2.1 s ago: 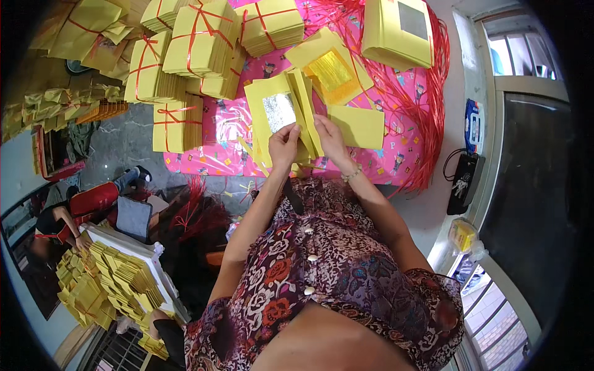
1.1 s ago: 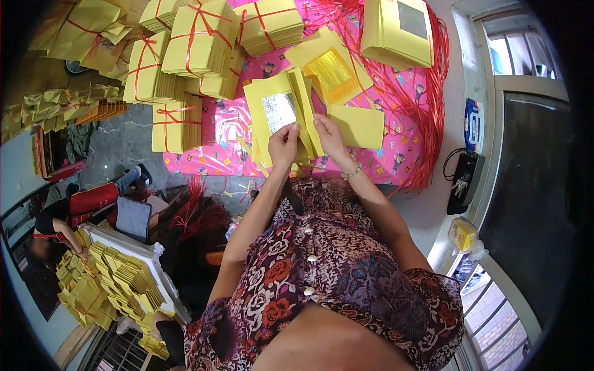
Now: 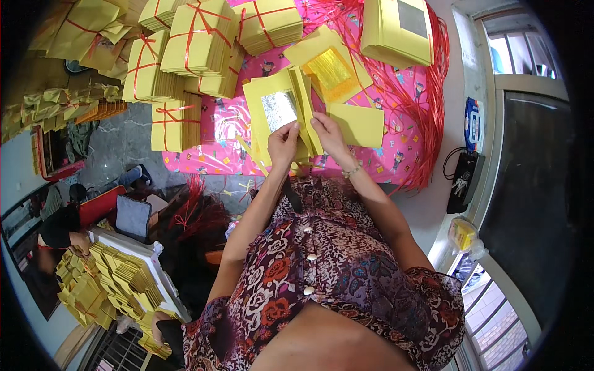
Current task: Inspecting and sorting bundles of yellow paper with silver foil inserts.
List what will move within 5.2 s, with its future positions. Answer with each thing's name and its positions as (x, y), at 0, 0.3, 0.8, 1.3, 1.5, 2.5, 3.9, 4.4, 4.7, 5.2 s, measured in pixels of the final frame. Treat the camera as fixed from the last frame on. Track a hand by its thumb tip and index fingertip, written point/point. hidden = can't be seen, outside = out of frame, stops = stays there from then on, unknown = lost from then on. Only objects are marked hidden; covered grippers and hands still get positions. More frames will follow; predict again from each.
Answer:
left hand: (296, 124)/(297, 123) (297, 124)/(298, 123) (296, 124)/(298, 124) (297, 124)/(299, 124) (297, 123)/(299, 124) (297, 125)/(299, 126) (294, 122)/(296, 120) (294, 122)/(296, 120) (294, 122)/(296, 121) (283, 130)/(289, 123)
right hand: (312, 120)/(308, 116) (312, 120)/(309, 116) (312, 120)/(310, 116) (313, 120)/(311, 116) (311, 120)/(309, 116) (308, 127)/(308, 118) (307, 132)/(305, 118) (308, 131)/(307, 118) (313, 123)/(316, 112) (312, 115)/(312, 112)

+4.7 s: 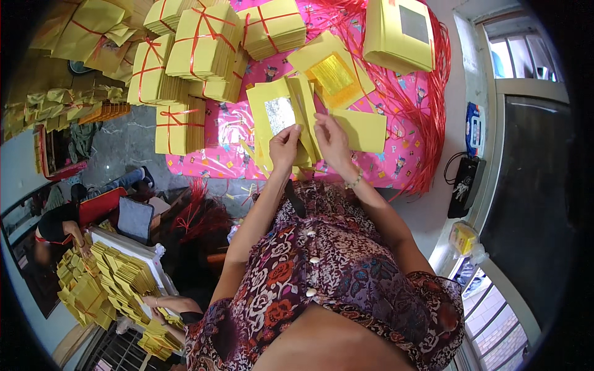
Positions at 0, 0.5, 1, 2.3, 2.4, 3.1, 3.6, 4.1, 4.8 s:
batch of yellow silver-foil paper sheets: (283, 116) (288, 116) (288, 121) (284, 108) (285, 108) (285, 108) (284, 107) stops
left hand: (297, 127)/(299, 126) (286, 135)/(292, 128) (265, 146)/(269, 133) (267, 130)/(256, 122) (267, 130)/(252, 121) (268, 128)/(252, 122) (264, 123)/(255, 117) (286, 129)/(278, 118) (283, 132)/(278, 121)
right hand: (316, 128)/(319, 117) (315, 120)/(315, 117) (320, 128)/(316, 125) (311, 114)/(322, 119) (311, 113)/(322, 120) (310, 112)/(323, 120) (310, 111)/(323, 119) (299, 114)/(307, 111) (292, 129)/(301, 125)

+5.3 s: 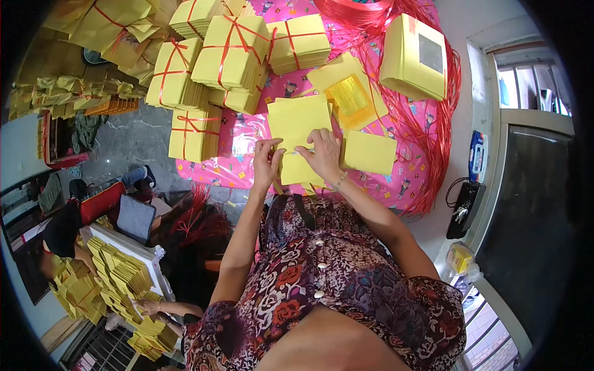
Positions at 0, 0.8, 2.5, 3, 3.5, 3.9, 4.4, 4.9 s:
batch of yellow silver-foil paper sheets: (300, 122) (304, 123) (370, 152) stops
batch of yellow silver-foil paper sheets: (299, 167) (299, 167) (304, 133) stops
left hand: (283, 150)/(280, 141) (274, 137)/(260, 126) (317, 150)/(315, 145) (315, 145)/(312, 143) stops
right hand: (300, 150)/(312, 143) (314, 133)/(337, 114) (329, 158)/(334, 148) (322, 166)/(324, 153) (331, 159)/(338, 146) (328, 152)/(328, 140) (331, 147)/(329, 138) (330, 147)/(327, 141)

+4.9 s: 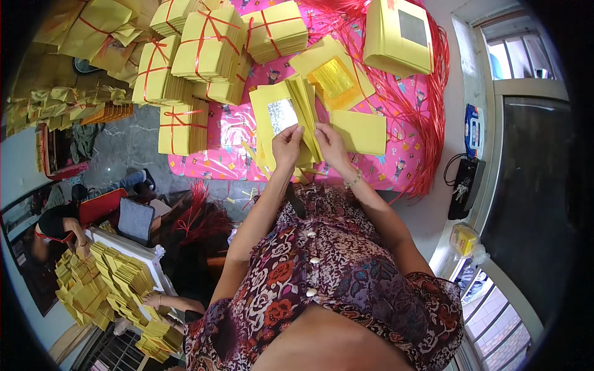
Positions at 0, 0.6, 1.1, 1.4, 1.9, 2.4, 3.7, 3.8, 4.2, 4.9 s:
right hand: (317, 131)/(315, 125) (317, 132)/(314, 125) (316, 132)/(314, 125) (315, 133)/(314, 126) (315, 133)/(314, 126) (315, 132)/(314, 125) (303, 149)/(309, 126) (303, 148)/(309, 126) (307, 143)/(308, 125) (309, 141)/(311, 125)

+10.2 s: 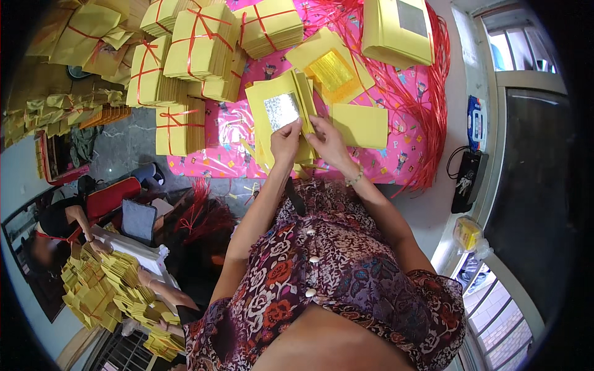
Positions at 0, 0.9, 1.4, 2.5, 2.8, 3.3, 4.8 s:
left hand: (299, 120)/(302, 122) (272, 151)/(266, 130) (266, 138)/(266, 131) (266, 122)/(256, 121) (266, 122)/(256, 121) (265, 120)/(251, 119) (286, 128)/(276, 116)
right hand: (307, 136)/(309, 119) (318, 123)/(315, 121) (326, 134)/(316, 121) (307, 113)/(322, 118) (307, 111)/(320, 118) (306, 112)/(321, 118) (294, 125)/(301, 121)

